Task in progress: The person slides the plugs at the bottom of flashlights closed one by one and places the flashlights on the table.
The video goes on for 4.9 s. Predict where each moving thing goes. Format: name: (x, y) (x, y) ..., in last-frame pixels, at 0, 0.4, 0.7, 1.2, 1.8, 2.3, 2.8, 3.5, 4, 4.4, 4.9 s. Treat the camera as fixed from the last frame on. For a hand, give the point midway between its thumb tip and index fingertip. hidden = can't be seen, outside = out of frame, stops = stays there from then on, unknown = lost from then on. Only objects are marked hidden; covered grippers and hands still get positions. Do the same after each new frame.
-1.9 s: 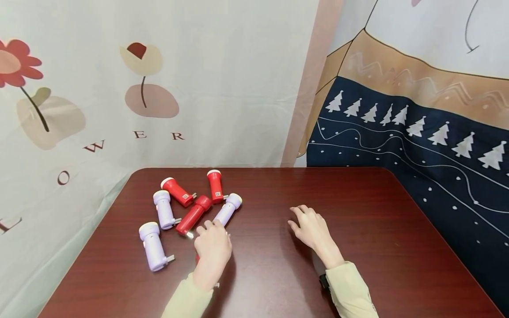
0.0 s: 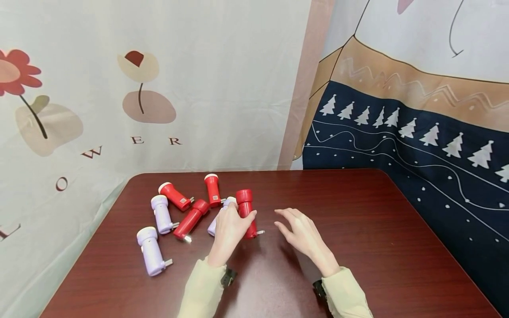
dark red flashlight: (247, 213) (251, 210) (253, 210) (255, 209) stops
left hand: (239, 213) (243, 209) (245, 209) (247, 208) (248, 208) (248, 209) (248, 209) stops
right hand: (268, 218) (259, 226) (257, 229) (258, 228) (259, 228) (259, 227) (259, 226) stops

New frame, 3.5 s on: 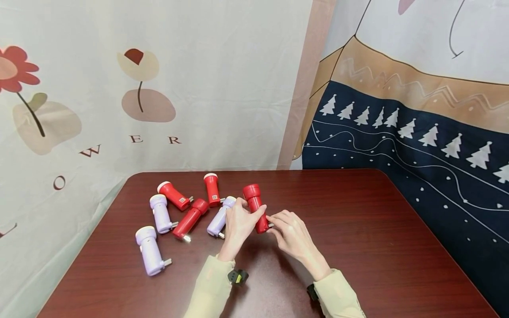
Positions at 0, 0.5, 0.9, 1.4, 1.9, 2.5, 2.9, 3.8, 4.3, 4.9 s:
dark red flashlight: (257, 208) (257, 209) (258, 209) (259, 209) (259, 210) (261, 210) (274, 209) (320, 216) (322, 222) (323, 222)
left hand: (249, 208) (250, 208) (250, 207) (251, 207) (252, 208) (254, 208) (268, 208) (313, 210) (316, 215) (312, 214)
right hand: (260, 225) (260, 224) (261, 224) (262, 223) (261, 225) (262, 227) (277, 224) (329, 211) (330, 212) (325, 210)

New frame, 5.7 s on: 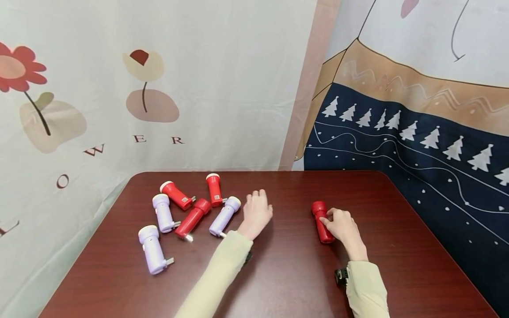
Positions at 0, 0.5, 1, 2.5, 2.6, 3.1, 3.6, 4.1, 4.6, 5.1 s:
lavender flashlight: (225, 216) (225, 216) (228, 214) (232, 214) (233, 213) (244, 210) (254, 207) (257, 206) stops
left hand: (260, 202) (222, 210) (217, 216) (224, 215) (225, 214) (237, 210) (244, 207) (248, 206) stops
right hand: (319, 218) (319, 219) (320, 219) (310, 213) (306, 212) (283, 215) (265, 222) (258, 224) stops

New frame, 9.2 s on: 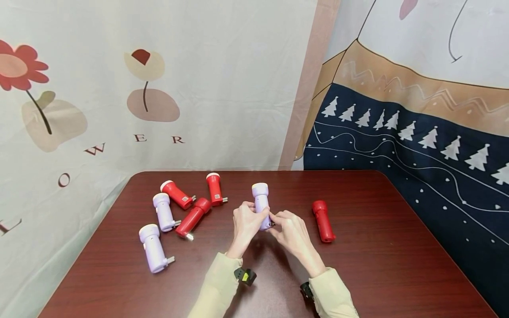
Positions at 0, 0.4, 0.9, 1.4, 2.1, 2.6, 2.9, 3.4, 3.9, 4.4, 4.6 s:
lavender flashlight: (262, 207) (263, 207) (264, 206) (264, 206) (264, 207) (266, 207) (268, 207) (285, 213) (302, 220) (308, 222) (309, 222)
left hand: (255, 208) (255, 209) (256, 208) (257, 209) (257, 209) (258, 209) (262, 209) (279, 214) (295, 220) (303, 219) (303, 219)
right hand: (261, 223) (261, 224) (261, 224) (261, 223) (261, 225) (263, 224) (269, 223) (311, 215) (317, 219) stops

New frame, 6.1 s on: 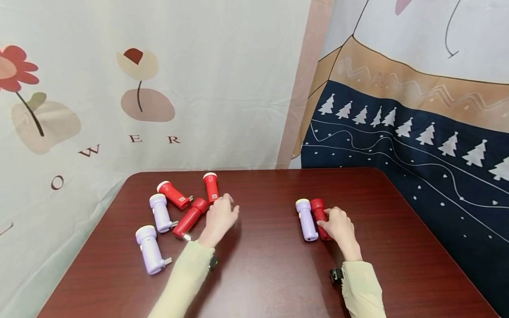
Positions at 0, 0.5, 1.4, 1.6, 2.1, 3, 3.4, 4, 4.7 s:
dark red flashlight: (190, 217) (190, 217) (191, 217) (192, 217) (193, 216) (205, 214) (214, 211) (229, 209) (240, 207)
left hand: (227, 206) (188, 210) (183, 221) (183, 221) (186, 220) (199, 214) (208, 211) (223, 206) (234, 206)
right hand: (316, 218) (316, 218) (316, 218) (316, 218) (316, 218) (309, 209) (303, 208) (290, 209) (275, 211)

